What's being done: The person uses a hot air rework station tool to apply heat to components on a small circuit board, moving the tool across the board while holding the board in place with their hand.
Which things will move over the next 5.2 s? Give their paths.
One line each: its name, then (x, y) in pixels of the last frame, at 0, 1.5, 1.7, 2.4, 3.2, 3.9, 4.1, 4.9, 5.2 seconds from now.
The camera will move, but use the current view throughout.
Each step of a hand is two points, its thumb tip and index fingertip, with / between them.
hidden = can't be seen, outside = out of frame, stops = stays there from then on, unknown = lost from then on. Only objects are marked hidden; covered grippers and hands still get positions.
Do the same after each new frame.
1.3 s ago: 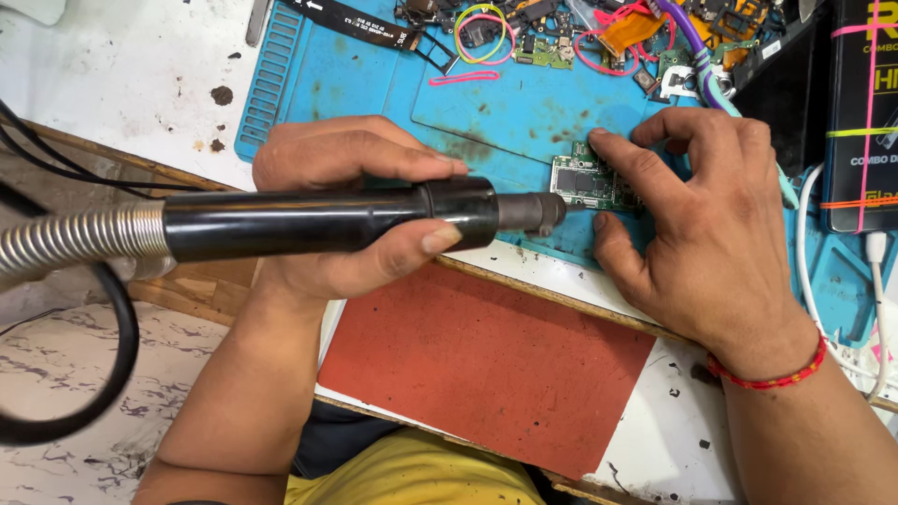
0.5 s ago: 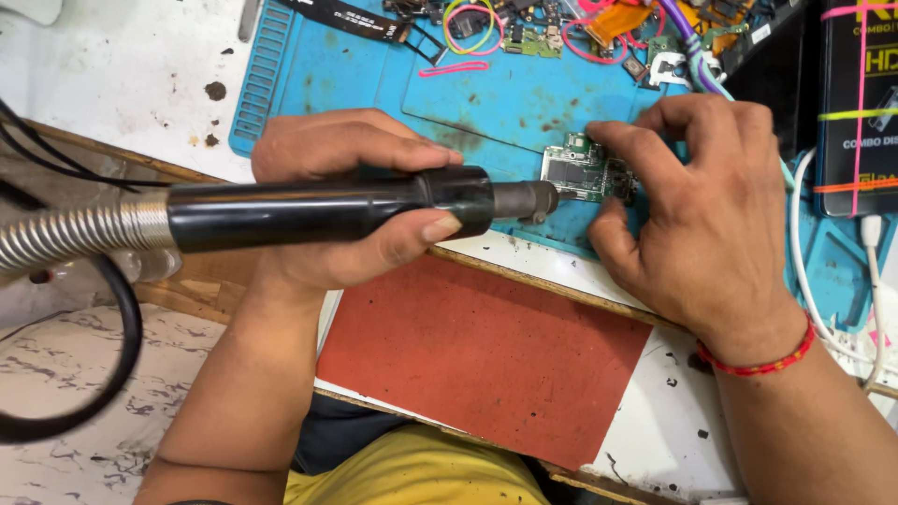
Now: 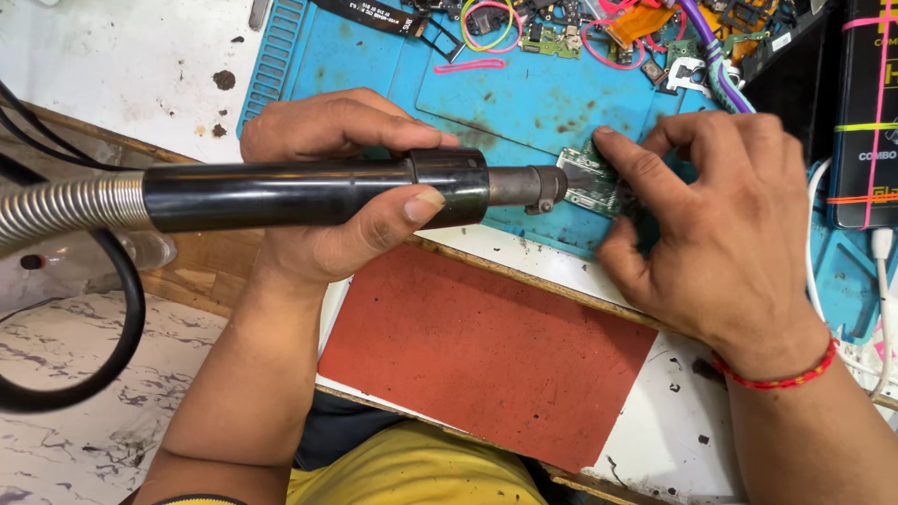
black hot air gun with hose: (316, 194) (317, 172) (315, 175) (320, 173) (345, 192) (353, 187) (356, 186) (350, 186) (354, 210)
left hand: (435, 198)/(425, 143) (449, 175)/(429, 120) (453, 182)/(433, 123) (456, 186)/(439, 127) (475, 198)/(454, 145) (484, 214)/(462, 133) (486, 211)/(460, 135) (481, 202)/(458, 135) (479, 220)/(459, 152)
right hand: (631, 221)/(605, 140) (650, 207)/(627, 133) (651, 206)/(622, 139) (650, 212)/(617, 137) (647, 205)/(617, 135) (652, 207)/(618, 131) (650, 205)/(616, 131) (652, 202)/(630, 126) (651, 201)/(628, 124)

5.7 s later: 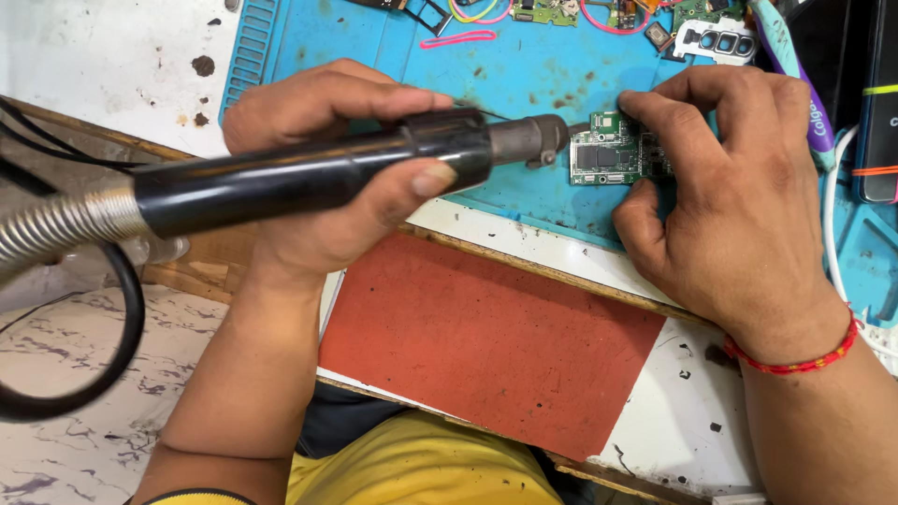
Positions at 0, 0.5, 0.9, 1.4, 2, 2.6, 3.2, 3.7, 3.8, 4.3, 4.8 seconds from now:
black hot air gun with hose: (314, 175) (317, 197) (315, 196) (311, 187) (330, 191) (343, 206) (342, 201) (360, 204) (365, 208) (361, 204) (344, 205)
left hand: (451, 182)/(427, 114) (444, 190)/(425, 133) (442, 200)/(432, 145) (440, 179)/(420, 121) (467, 192)/(439, 130) (475, 232)/(457, 143) (473, 218)/(449, 138) (485, 231)/(468, 141) (489, 236)/(475, 141) (490, 233)/(464, 144) (470, 233)/(453, 145)

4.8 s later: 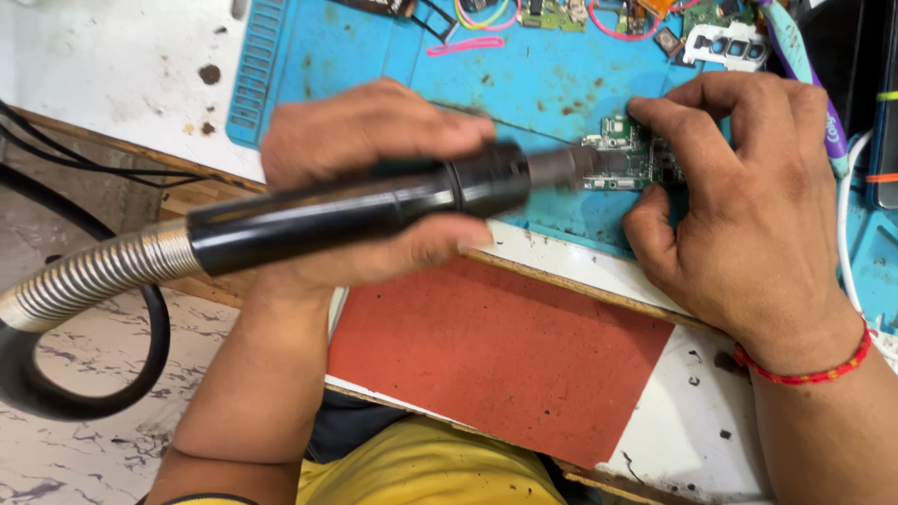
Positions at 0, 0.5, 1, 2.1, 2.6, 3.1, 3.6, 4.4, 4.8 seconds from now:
black hot air gun with hose: (359, 209) (337, 209) (337, 199) (342, 203) (335, 190) (334, 187) (342, 182) (345, 189) (327, 176)
left hand: (485, 238)/(469, 149) (470, 204)/(459, 138) (474, 199)/(451, 142) (470, 197)/(452, 134) (472, 191)/(448, 129) (478, 186)/(457, 120) (476, 189)/(457, 127) (479, 190)/(457, 118) (459, 166)/(440, 108)
right hand: (667, 195)/(644, 116) (654, 199)/(633, 118) (657, 196)/(637, 119) (659, 198)/(632, 122) (664, 195)/(628, 118) (689, 197)/(662, 133) (678, 192)/(652, 127) (664, 198)/(639, 119) (653, 199)/(630, 111)

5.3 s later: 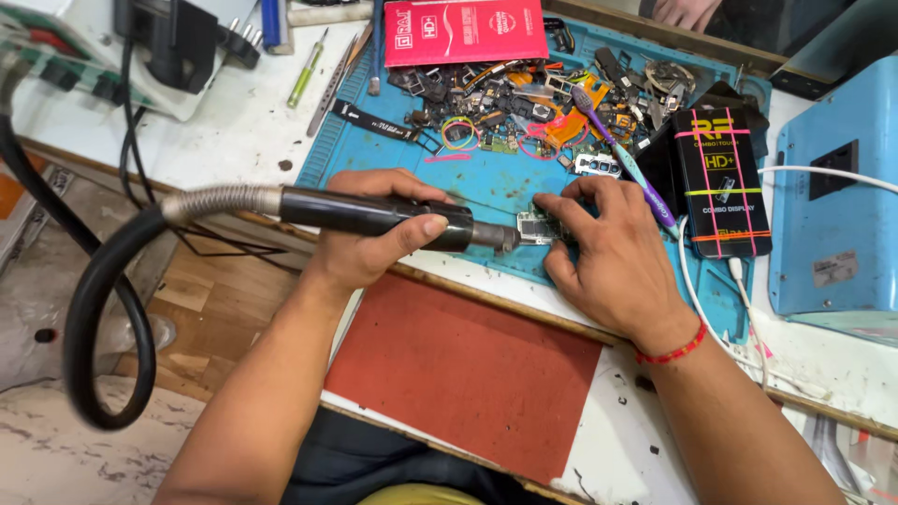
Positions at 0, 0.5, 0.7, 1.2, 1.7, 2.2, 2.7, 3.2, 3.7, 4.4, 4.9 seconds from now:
black hot air gun with hose: (376, 217) (378, 211) (378, 209) (360, 199) (362, 203) (375, 219) (378, 226) (375, 218) (368, 211) (369, 213) (379, 229)
left hand: (439, 223)/(441, 203) (442, 215)/(441, 197) (439, 214)/(439, 199) (422, 184)/(420, 176) (428, 199)/(422, 187) (439, 218)/(434, 202) (446, 225)/(437, 199) (447, 216)/(435, 193) (439, 204)/(431, 188) (442, 213)/(435, 192) (448, 230)/(440, 201)

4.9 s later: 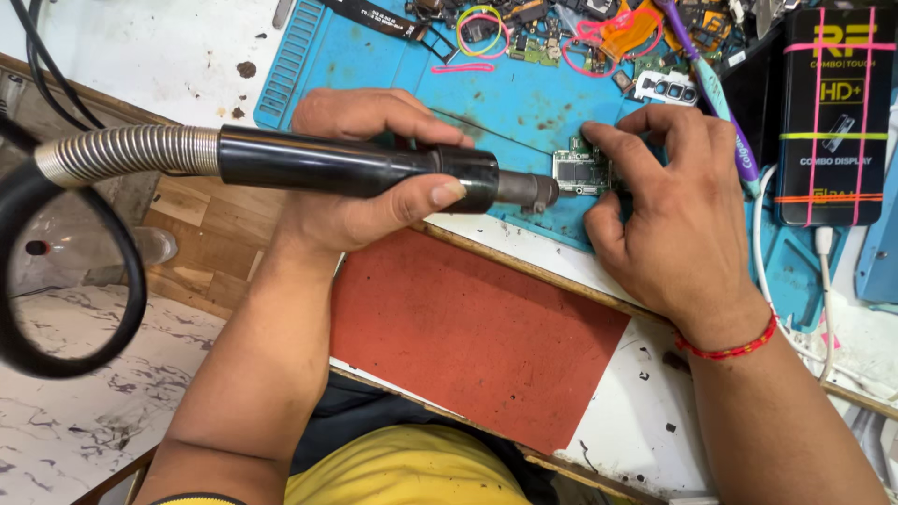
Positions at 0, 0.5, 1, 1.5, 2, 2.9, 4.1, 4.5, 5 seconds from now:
black hot air gun with hose: (358, 168) (349, 155) (354, 149) (360, 157) (364, 173) (363, 167) (353, 158) (350, 148) (344, 161)
left hand: (455, 171)/(445, 126) (447, 157)/(436, 124) (457, 147)/(442, 109) (461, 166)/(452, 125) (463, 194)/(456, 142) (464, 179)/(451, 136) (454, 167)/(446, 129) (453, 159)/(442, 127) (440, 163)/(437, 130)

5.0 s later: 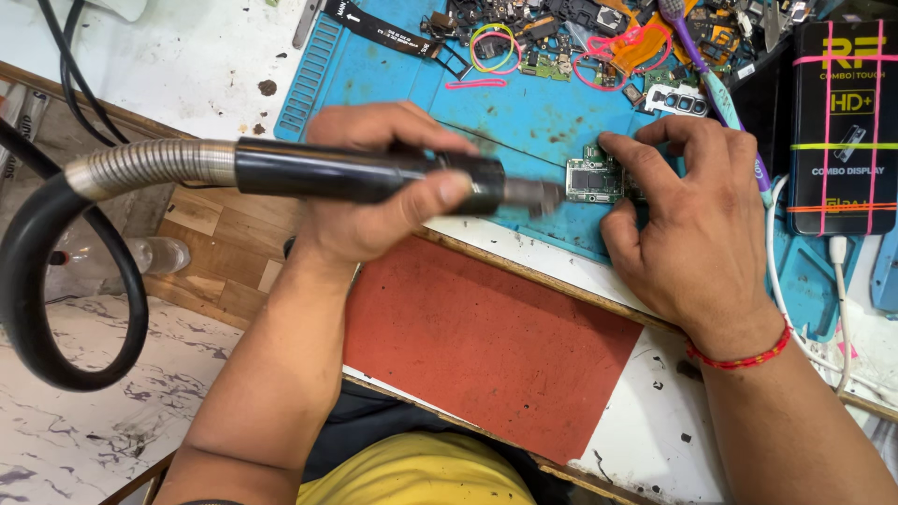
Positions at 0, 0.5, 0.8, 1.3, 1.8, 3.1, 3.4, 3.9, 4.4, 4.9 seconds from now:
black hot air gun with hose: (369, 177) (380, 179) (368, 161) (378, 174) (380, 176) (382, 177) (396, 190) (389, 182) (383, 191) (383, 178)
left hand: (460, 180)/(456, 148) (469, 175)/(456, 149) (466, 165)/(453, 142) (474, 180)/(463, 150) (475, 181)/(465, 142) (474, 181)/(466, 146) (490, 199)/(474, 156) (488, 191)/(469, 151) (476, 193)/(461, 153) (481, 183)/(465, 142)

